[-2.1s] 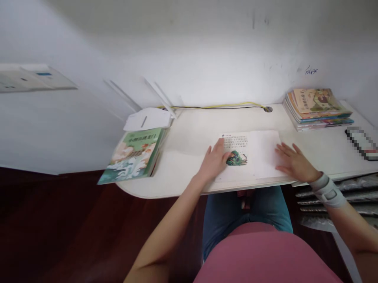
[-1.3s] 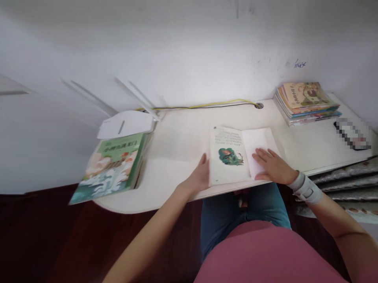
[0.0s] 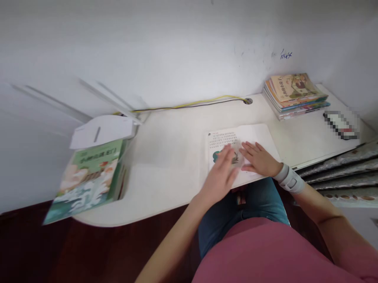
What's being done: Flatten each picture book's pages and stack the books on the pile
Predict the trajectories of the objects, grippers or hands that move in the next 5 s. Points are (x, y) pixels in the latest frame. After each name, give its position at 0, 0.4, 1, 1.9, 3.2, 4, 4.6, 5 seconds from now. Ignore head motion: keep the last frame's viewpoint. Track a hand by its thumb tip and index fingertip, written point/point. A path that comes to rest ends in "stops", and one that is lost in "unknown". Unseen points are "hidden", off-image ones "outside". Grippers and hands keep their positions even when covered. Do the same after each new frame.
pink picture book: (243, 154) (243, 154) (242, 153) (248, 152) (255, 144) (249, 148) (243, 152) (250, 148)
clear plastic book cover: (239, 155) (240, 154) (240, 154) (240, 154) (238, 150) (232, 153) (220, 157) (213, 158)
left hand: (232, 167)/(229, 147) (223, 158)/(213, 144) unknown
right hand: (243, 167)/(240, 150) (242, 168)/(240, 148) (246, 165)/(244, 147) (260, 156)/(258, 144) (259, 157)/(252, 148) unknown

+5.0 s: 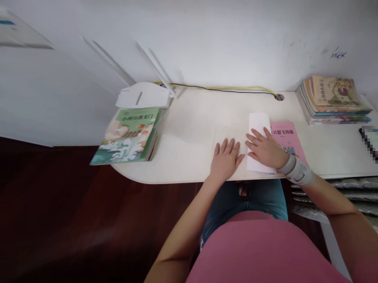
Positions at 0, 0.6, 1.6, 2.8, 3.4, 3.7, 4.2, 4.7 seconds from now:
left hand: (242, 156)/(239, 143) (240, 155)/(237, 147) (249, 162)/(241, 141) (241, 155)/(240, 148) (239, 153)/(240, 153) (240, 154)/(239, 147) (245, 160)/(241, 146) (246, 160)/(241, 146)
right hand: (248, 153)/(244, 145) (255, 150)/(247, 144) (254, 133)/(256, 124) (254, 136)/(254, 131) (254, 137)/(254, 132) (253, 133)/(252, 125) (251, 131)/(251, 120) (255, 144)/(257, 127)

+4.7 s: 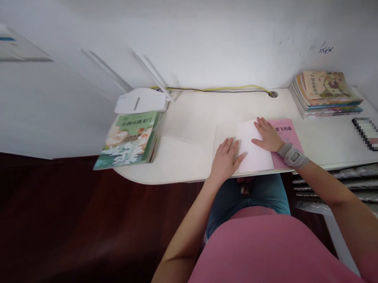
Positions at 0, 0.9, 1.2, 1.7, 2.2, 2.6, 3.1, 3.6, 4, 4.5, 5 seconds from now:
pink picture book: (269, 146) (266, 145) (265, 146) (264, 147) (265, 147) (265, 148) (266, 141) (267, 143) (273, 139) (264, 139) (258, 137)
clear plastic book cover: (239, 147) (245, 147) (245, 147) (245, 147) (247, 149) (242, 154) (265, 137) (266, 140) (272, 136) (264, 137) (257, 136)
left hand: (243, 156)/(237, 142) (272, 157)/(272, 147) (270, 158)/(270, 149) (267, 158)/(267, 147) (229, 147)/(230, 131) (232, 145)/(225, 121) (266, 149)/(261, 126) (265, 143)/(260, 130) (247, 124)/(241, 127) (240, 118)/(240, 118) (253, 128)/(247, 118)
right hand: (251, 140)/(252, 123) (260, 132)/(258, 121) (258, 133)/(255, 123) (258, 133)/(253, 125) (253, 140)/(254, 128) (254, 176)/(256, 152) (291, 138)/(300, 128) (274, 142)/(272, 132) (293, 122)/(295, 128) (284, 121)/(282, 119) (273, 119)/(272, 117)

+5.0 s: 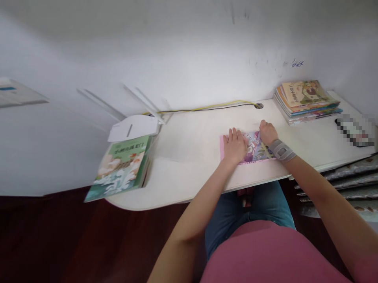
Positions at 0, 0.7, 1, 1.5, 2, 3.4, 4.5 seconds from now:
clear plastic book cover: (249, 146) (247, 150) (246, 151) (247, 150) (246, 148) (247, 151) (246, 153)
left hand: (243, 139)/(236, 131) (240, 145)/(238, 136) (234, 144)/(225, 136) (223, 138)/(219, 130) (227, 136)/(226, 132) (253, 143)/(248, 134) (238, 135)/(232, 139)
right hand: (262, 128)/(260, 126) (248, 146)/(247, 135) (250, 146)/(249, 135) (250, 140)/(249, 132) (258, 132)/(254, 130) (264, 128)/(270, 131) (253, 147)/(252, 136)

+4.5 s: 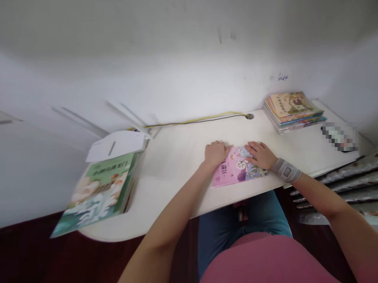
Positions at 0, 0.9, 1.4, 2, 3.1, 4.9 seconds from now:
pink picture book: (239, 165) (250, 132) (292, 98) (287, 103) stops
green picture book: (96, 193) (96, 193) (96, 193) (96, 193) (96, 193) (89, 196)
clear plastic book cover: (239, 165) (250, 132) (292, 98) (287, 103) stops
clear plastic book cover: hidden hidden hidden hidden (182, 161) (233, 160)
left hand: (231, 146)/(225, 151) (230, 142)/(227, 138) (278, 106)/(277, 103) (267, 109)/(268, 110) (167, 172)/(172, 171) (132, 189)/(110, 185)
right hand: (247, 159)/(245, 147) (274, 140)/(270, 136) (270, 146)/(267, 142) (272, 145)/(268, 142) (257, 161)/(252, 155) (270, 163)/(266, 150)

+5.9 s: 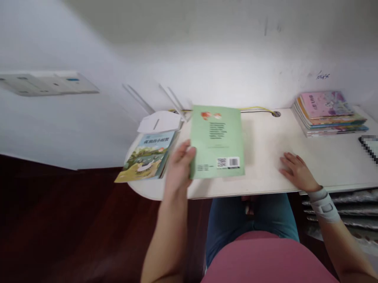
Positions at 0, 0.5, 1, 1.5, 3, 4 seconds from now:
green picture book: (195, 154) (239, 155) (240, 156) (242, 158) (244, 161) (248, 159)
clear plastic book cover: (257, 148) (257, 148) (257, 148) (257, 148) (274, 157) (272, 158)
right hand: (282, 169)/(280, 159) (281, 169)/(280, 158) (251, 184)/(249, 169) (258, 177)/(254, 166) (284, 163)/(283, 154) (281, 162)/(283, 149)

